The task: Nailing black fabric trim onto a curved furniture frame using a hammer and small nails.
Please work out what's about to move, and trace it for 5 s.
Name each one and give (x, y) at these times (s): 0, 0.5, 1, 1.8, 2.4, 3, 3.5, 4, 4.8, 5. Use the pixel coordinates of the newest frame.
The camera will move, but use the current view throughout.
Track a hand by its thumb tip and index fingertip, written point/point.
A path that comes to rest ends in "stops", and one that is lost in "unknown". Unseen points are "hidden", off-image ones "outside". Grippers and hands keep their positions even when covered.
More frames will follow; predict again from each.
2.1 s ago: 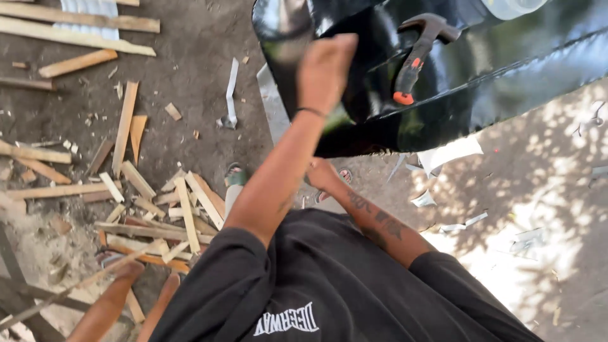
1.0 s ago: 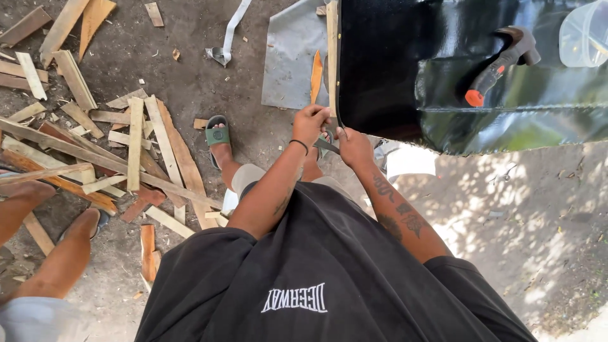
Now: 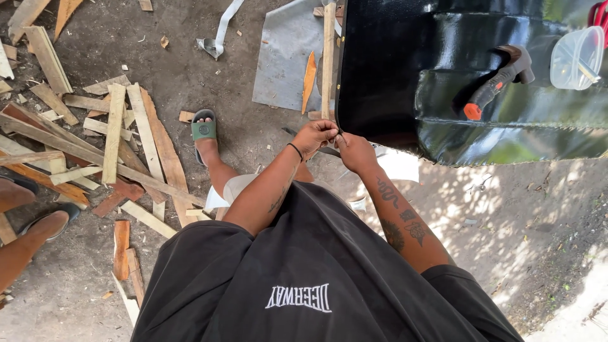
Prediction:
claw hammer with black and orange handle: (497, 81) (497, 81) (497, 81) (497, 81) (504, 94) (316, 168) (337, 165) (322, 170) (330, 171) (314, 170)
black fabric trim strip: (326, 150) (330, 147) (335, 150) (336, 146) hidden hidden hidden (359, 168) (385, 180) (386, 179)
left hand: (337, 130)/(338, 130) (340, 131)/(339, 129) (340, 131)/(340, 128) (318, 92)/(321, 95) (484, 131)/(476, 127) (330, 178)/(326, 178) (347, 176)/(349, 180) (335, 177)/(337, 180) (346, 180)/(345, 180) (337, 171)/(335, 173)
right hand: (336, 134)/(340, 149) (336, 136)/(345, 150) (347, 137)/(350, 155) (349, 138)/(353, 157) (342, 140)/(347, 146) (352, 142)/(357, 153) (356, 144)/(361, 154) (365, 150)/(373, 160) (379, 165)/(393, 176) (379, 163)/(392, 172)

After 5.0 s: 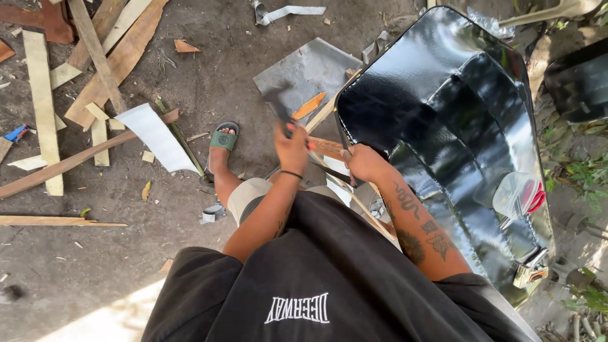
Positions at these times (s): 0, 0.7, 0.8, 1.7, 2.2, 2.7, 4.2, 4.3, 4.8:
claw hammer with black and orange handle: (283, 114) (290, 125) (308, 125) (214, 274) (277, 156) (455, 172) (474, 180) stops
black fabric trim strip: (337, 175) (337, 176) (337, 177) (348, 167) (348, 187) hidden (318, 159) (321, 175) (327, 186)
left hand: (303, 131)/(300, 131) (310, 142)/(308, 140) (321, 144)/(317, 144) (235, 273)/(222, 266) (293, 170)/(284, 172) (476, 188)/(456, 188) (313, 177)/(306, 189) (313, 181)/(310, 190) (294, 152)/(296, 147)
right hand: (343, 153)/(347, 172) (342, 155)/(350, 151) (343, 155)/(351, 151) (360, 222)/(354, 206) (368, 255)/(365, 249) (419, 272)/(414, 263) (328, 125)/(327, 124) (334, 127)/(327, 124) (341, 144)/(342, 159)

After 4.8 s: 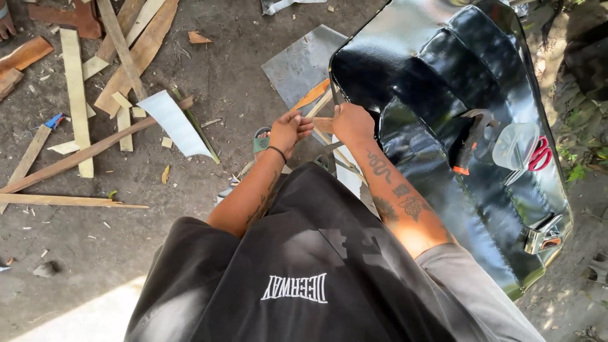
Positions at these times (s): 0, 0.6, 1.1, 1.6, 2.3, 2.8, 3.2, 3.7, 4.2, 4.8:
claw hammer with black and orange handle: (472, 140) (472, 140) (472, 140) (472, 140) (472, 140) (472, 140) (474, 126) (326, 135) (320, 127) (339, 133)
black fabric trim strip: (328, 148) (337, 148) (339, 146) (339, 155) (365, 130) (376, 139) (384, 144) (378, 184) (372, 182) (366, 180)
left hand: (297, 117)/(299, 115) (330, 95)/(330, 94) (340, 99)/(339, 100) (345, 99)/(343, 100) (344, 96)/(341, 103) (470, 131)/(457, 115) (486, 132)/(475, 118) (335, 138)/(331, 137) (332, 126)/(339, 136) (346, 139)/(342, 142)
right hand: (339, 107)/(341, 123) (347, 111)/(349, 123) (348, 112)/(350, 124) (349, 118)/(351, 133) (374, 145)/(372, 163) (372, 150)/(374, 166) (378, 150)/(380, 167) stops

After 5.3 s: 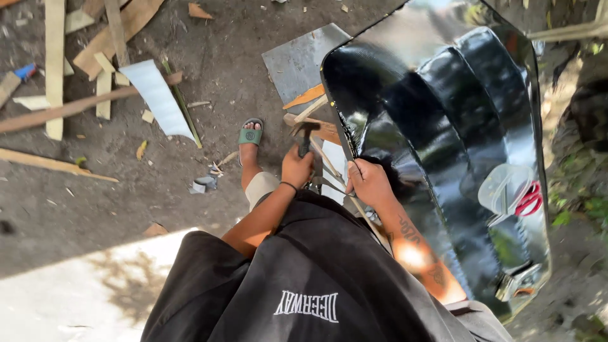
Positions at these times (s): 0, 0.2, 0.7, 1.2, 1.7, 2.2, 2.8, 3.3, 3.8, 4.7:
claw hammer with black and orange handle: (304, 144) (284, 130) (426, 127) (476, 146) stops
black fabric trim strip: (333, 185) (355, 160) (425, 235) hidden hidden hidden hidden hidden hidden hidden
strip of metal staples: hidden hidden hidden (500, 178) (511, 215) stops
small brass nail: hidden hidden hidden hidden (483, 183) (480, 185) (499, 191) (515, 212) (482, 206) (378, 159)
small brass nail: hidden hidden hidden hidden (497, 159) (561, 182) hidden hidden hidden hidden
left hand: (312, 151)/(310, 156) (296, 136)/(292, 141) (427, 147)/(436, 122) (514, 161)/(521, 152) (483, 164)/(487, 160) (556, 178)/(555, 184) (503, 154)/(499, 162) (541, 172)/(541, 176) (459, 187)/(467, 189) (357, 121)/(362, 147)
right hand: (351, 161)/(349, 183) (353, 186)/(356, 193) (478, 296)/(498, 291) (494, 191)/(500, 196) (509, 222)/(516, 225) (492, 192)/(499, 189) (521, 198)/(519, 198) (530, 221)/(533, 219) (500, 214)/(509, 212) (389, 160)/(393, 155)

